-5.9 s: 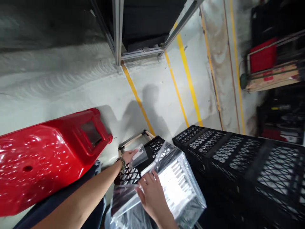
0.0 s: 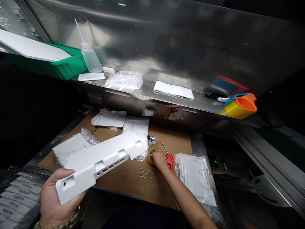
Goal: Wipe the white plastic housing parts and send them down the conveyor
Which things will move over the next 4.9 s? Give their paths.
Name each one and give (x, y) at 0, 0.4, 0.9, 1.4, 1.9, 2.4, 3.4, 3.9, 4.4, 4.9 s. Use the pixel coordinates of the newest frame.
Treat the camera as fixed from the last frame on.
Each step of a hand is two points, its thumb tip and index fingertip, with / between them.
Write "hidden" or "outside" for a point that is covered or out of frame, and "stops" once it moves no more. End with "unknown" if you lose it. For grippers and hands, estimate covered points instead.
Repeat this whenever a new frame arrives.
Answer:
white plastic housing panel: (102, 162) (92, 164) (87, 166) (91, 166) (94, 166) (96, 168) hidden hidden (99, 172) (102, 170)
small folded white wipe: hidden (157, 141) (154, 140) (154, 140) (156, 140) (157, 140) (150, 150) (153, 150) (155, 150) (149, 155)
left hand: (77, 168)/(79, 157) (66, 177)/(71, 159) (62, 180)/(62, 163) (67, 179)/(60, 175) (72, 178)/(71, 161) (74, 180)/(66, 162) unknown
right hand: (149, 155)/(150, 151) (155, 141)/(156, 138) (151, 141)/(153, 138) (151, 141)/(153, 137) (151, 141)/(156, 135) (153, 140)/(156, 136) (146, 149)/(145, 145) (150, 150)/(149, 146) (150, 150)/(150, 146) (142, 154)/(141, 151)

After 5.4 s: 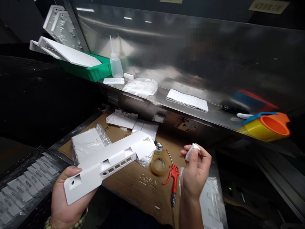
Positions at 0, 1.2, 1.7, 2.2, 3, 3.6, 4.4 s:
white plastic housing panel: (110, 162) (113, 153) (117, 154) (121, 156) (119, 152) (118, 151) (113, 162)
small folded white wipe: (192, 152) (124, 171) (129, 167) (150, 162) (126, 177) (106, 192) (168, 155)
left hand: (84, 171)/(90, 152) (95, 164)/(97, 146) (102, 164)/(105, 149) (94, 158)/(98, 147) (98, 154)/(103, 145) (107, 159)/(118, 147) (43, 174)/(90, 151)
right hand: (194, 151)/(193, 147) (122, 169)/(121, 166) (125, 166)/(124, 165) (149, 161)/(150, 160) (125, 176)/(124, 173) (104, 188)/(101, 186) (170, 149)/(166, 149)

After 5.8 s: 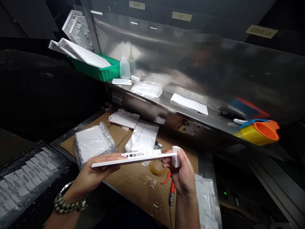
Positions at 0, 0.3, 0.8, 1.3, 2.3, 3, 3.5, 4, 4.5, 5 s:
white plastic housing panel: (135, 158) (141, 158) (143, 148) (130, 143) hidden (100, 158) (107, 163) (114, 170) (131, 174) (170, 191)
small folded white wipe: (176, 156) (188, 167) (179, 164) (118, 174) (148, 161) (141, 146) (118, 146) (142, 153) hidden hidden
left hand: (120, 165)/(122, 159) (76, 169)/(116, 138) (118, 135)/(127, 129) (111, 131)/(107, 120) unknown
right hand: (178, 150)/(172, 152) (192, 162)/(183, 163) (174, 163)/(174, 158) (114, 174)/(111, 169) (148, 162)/(145, 157) (137, 143)/(137, 142) (121, 146)/(118, 141) (140, 152)/(140, 150) (164, 170)/(157, 168) (197, 204)/(185, 197)

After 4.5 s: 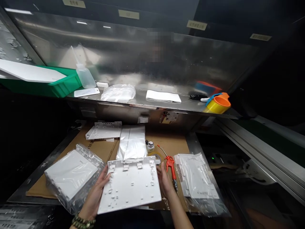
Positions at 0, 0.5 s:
white plastic housing panel: (131, 184) (171, 180)
left hand: (113, 174)/(109, 165) (134, 155)/(134, 152)
right hand: (160, 165)/(154, 166) (195, 179)/(185, 179)

